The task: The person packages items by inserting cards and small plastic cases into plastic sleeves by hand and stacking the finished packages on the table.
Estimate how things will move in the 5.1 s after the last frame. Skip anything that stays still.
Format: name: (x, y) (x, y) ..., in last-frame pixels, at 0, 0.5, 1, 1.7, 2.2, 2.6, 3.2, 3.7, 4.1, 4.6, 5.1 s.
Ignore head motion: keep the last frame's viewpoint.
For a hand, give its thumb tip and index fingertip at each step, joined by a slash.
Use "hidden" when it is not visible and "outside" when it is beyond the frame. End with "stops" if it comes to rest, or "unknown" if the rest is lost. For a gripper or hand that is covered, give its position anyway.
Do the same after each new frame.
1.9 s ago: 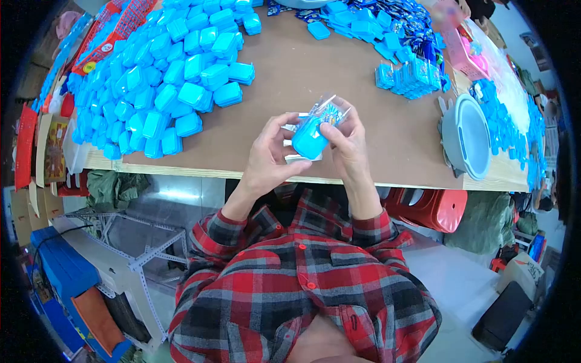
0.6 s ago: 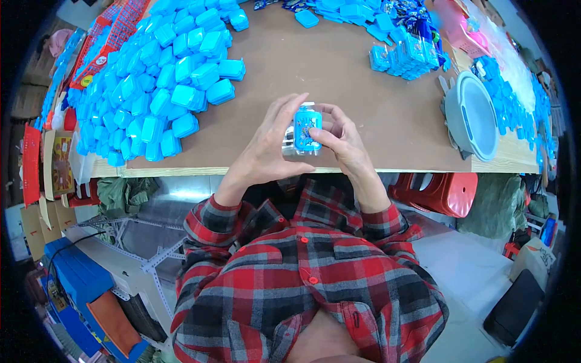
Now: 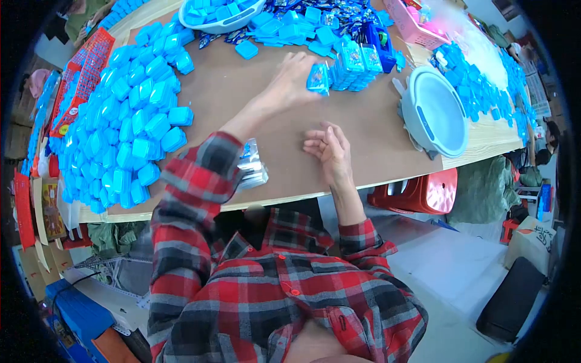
blue plastic case in printed sleeve: (319, 79) (330, 65) (319, 75) stops
blue plastic case: (143, 150) (143, 150) (143, 150) (143, 150) (143, 150) (143, 150) (132, 153) (210, 169) (214, 174) (220, 181) (228, 163)
clear printed plastic sleeve: hidden hidden (235, 155) (251, 145) (231, 168) (230, 160) (222, 162) (226, 160) (226, 166) (229, 175) (231, 151)
left hand: (315, 94)/(318, 66) (330, 84)/(324, 54) (240, 152)/(234, 129) (243, 189)/(232, 165) (223, 169)/(224, 167) (162, 156)/(156, 160) (138, 162)/(137, 162) (195, 180)/(198, 158) (205, 181)/(205, 162) (218, 197)/(216, 163) (235, 186)/(214, 147)
right hand: (323, 132)/(319, 123) (319, 140)/(316, 135) (256, 153)/(264, 154) (271, 150)/(271, 149) (261, 160)/(260, 161) (255, 163)/(251, 158) (251, 160)/(244, 157) (252, 159)/(244, 155) (251, 162)/(243, 158) (248, 179)/(239, 167) (234, 165)/(251, 126)

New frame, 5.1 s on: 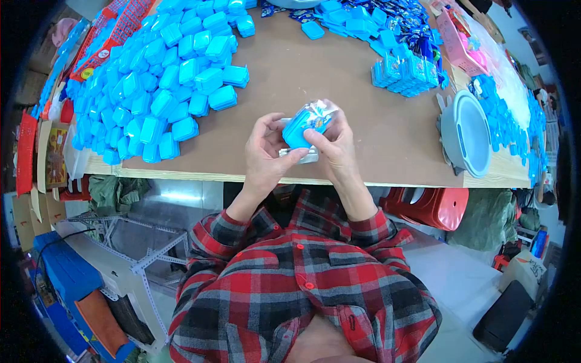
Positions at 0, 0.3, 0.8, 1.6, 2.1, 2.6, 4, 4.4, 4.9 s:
blue plastic case: (300, 131) (304, 143) (316, 138) (392, 64) (399, 62) stops
clear printed plastic sleeve: (315, 119) (307, 136) (317, 136) (392, 63) (399, 61) stops
clear printed plastic sleeve: hidden hidden hidden hidden hidden (297, 129) (301, 130) (301, 139) (313, 135)
left hand: (302, 156)/(283, 112) (303, 160)/(311, 99) (311, 158)/(335, 105) (390, 79)/(397, 40) (400, 81)/(405, 41) (354, 80)/(353, 40) (289, 143)/(290, 144) (276, 137)/(275, 133) (169, 125)/(159, 128)
right hand: (308, 134)/(325, 101) (304, 151)/(311, 115) (315, 148)/(321, 115) (386, 127)/(379, 118) (379, 128)/(375, 121) (326, 129)/(327, 131) (319, 138)/(319, 139) (313, 147)/(312, 145) (322, 144)/(321, 140)

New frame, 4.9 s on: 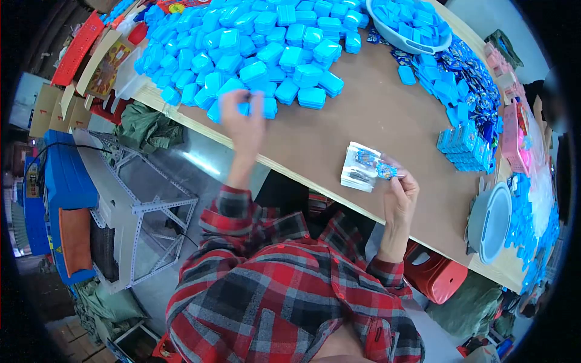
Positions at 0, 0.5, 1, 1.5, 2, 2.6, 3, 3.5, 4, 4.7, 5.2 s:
blue plastic case: (231, 89) (240, 96) (363, 164) (364, 168) (369, 173) (382, 168) (379, 176) (383, 175) (388, 174) (433, 141) (441, 135)
clear printed plastic sleeve: (383, 170) (381, 162) (391, 168) (388, 177) (386, 177) (394, 162) (381, 171) (381, 174) (387, 173) (433, 140) (441, 134)
left hand: (262, 96)/(248, 94) (244, 102)/(228, 95) (350, 166)/(356, 143) (355, 173)/(356, 151) (362, 183)/(368, 154) (372, 182)/(370, 144) (367, 188)/(402, 146) (370, 190)/(404, 150) (379, 189)/(410, 148) (424, 152)/(443, 124) (435, 143)/(448, 117)
right hand: (389, 181)/(390, 178) (398, 171)/(395, 171) (404, 175)/(401, 176) (397, 184)/(393, 182) (393, 187)/(400, 173) (385, 174)/(406, 151) (373, 185)/(387, 155) (386, 178)/(389, 157) (394, 175)/(396, 158) (428, 177)/(428, 169) (425, 178)/(423, 174)

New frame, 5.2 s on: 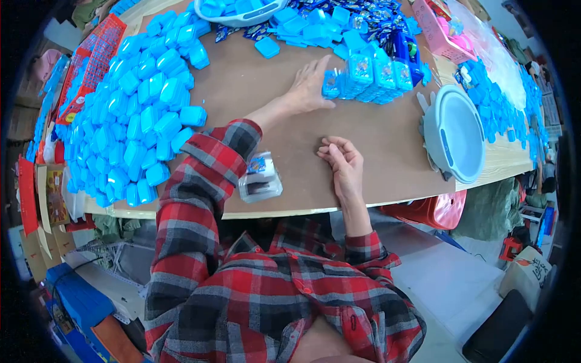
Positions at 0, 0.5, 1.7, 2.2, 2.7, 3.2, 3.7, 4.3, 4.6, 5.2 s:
blue plastic case: (119, 179) (119, 179) (119, 179) (119, 179) (119, 179) (119, 179) (122, 174) (204, 198) (210, 198) (216, 210)
clear printed plastic sleeve: (257, 166) (257, 166) (272, 156) (249, 178) (237, 188) (239, 187) (245, 176) (239, 183) (237, 192) (235, 213)
left hand: (332, 96)/(330, 60) (261, 182)/(254, 152) (255, 199)/(248, 172) (245, 186)/(240, 190) (231, 179)/(227, 184) (209, 193)/(205, 187) (126, 176)/(118, 185) (198, 202)/(201, 175) (211, 199)/(213, 180) (226, 213)/(222, 182)
right hand: (331, 146)/(329, 141) (270, 169)/(280, 170) (290, 161)/(289, 163) (271, 172)/(273, 173) (268, 180)/(267, 177) (265, 187)/(260, 180) (274, 175)/(266, 165) (265, 177)/(257, 174) (266, 186)/(258, 184) (262, 210)/(256, 213)

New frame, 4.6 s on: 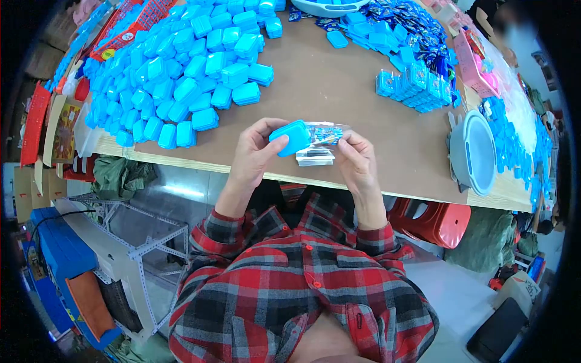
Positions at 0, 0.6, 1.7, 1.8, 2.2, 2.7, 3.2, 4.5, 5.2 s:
blue plastic case: (290, 138) (298, 148) (320, 146) (320, 145) (322, 147) (324, 144) (356, 126) (395, 76) (395, 76)
clear printed plastic sleeve: (325, 135) (323, 152) (324, 137) (322, 140) (322, 146) (324, 143) (356, 125) (395, 76) (395, 76)
left hand: (286, 141)/(290, 125) (299, 159)/(302, 129) (316, 157)/(326, 100) (316, 158)/(328, 103) (317, 167)/(331, 110) (322, 169)/(336, 115) (355, 141)/(366, 109) (345, 104)/(346, 81) (309, 173)/(317, 143)
right hand: (340, 143)/(334, 139) (333, 163)/(329, 164) (323, 157)/(328, 124) (321, 161)/(324, 128) (330, 149)/(327, 129) (330, 146)/(329, 127) (366, 132)/(365, 119) (341, 136)/(343, 136) (343, 134)/(342, 137)

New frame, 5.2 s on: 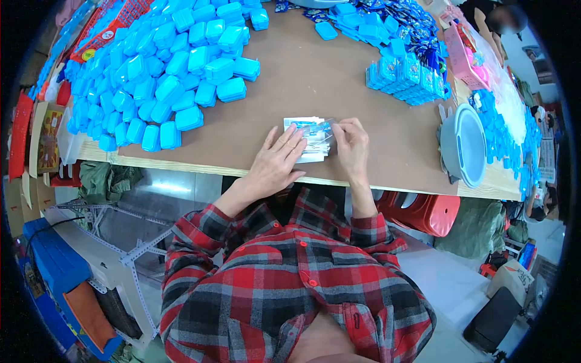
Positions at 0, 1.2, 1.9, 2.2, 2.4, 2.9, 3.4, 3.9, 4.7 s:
blue plastic case: (219, 70) (219, 70) (232, 72) (290, 128) (289, 127) (296, 139) (308, 136) (318, 141) (322, 138)
clear printed plastic sleeve: (318, 132) (333, 134) (329, 126) (330, 124) (332, 129) (324, 141) (333, 127) (325, 132) (326, 138)
left hand: (300, 171)/(307, 140) (251, 105)/(246, 113) (230, 83)/(215, 69) (272, 137)/(275, 112) (277, 140)/(279, 116) (283, 150)/(286, 124) (301, 161)/(302, 117) (315, 153)/(309, 100) (321, 157)/(340, 107)
right hand: (334, 130)/(333, 133) (343, 140)/(342, 136) (342, 135)/(340, 130) (339, 132)/(335, 120) (342, 140)/(336, 128) (329, 155)/(328, 149) (352, 136)/(368, 109) (321, 145)/(328, 115) (330, 141)/(331, 119)

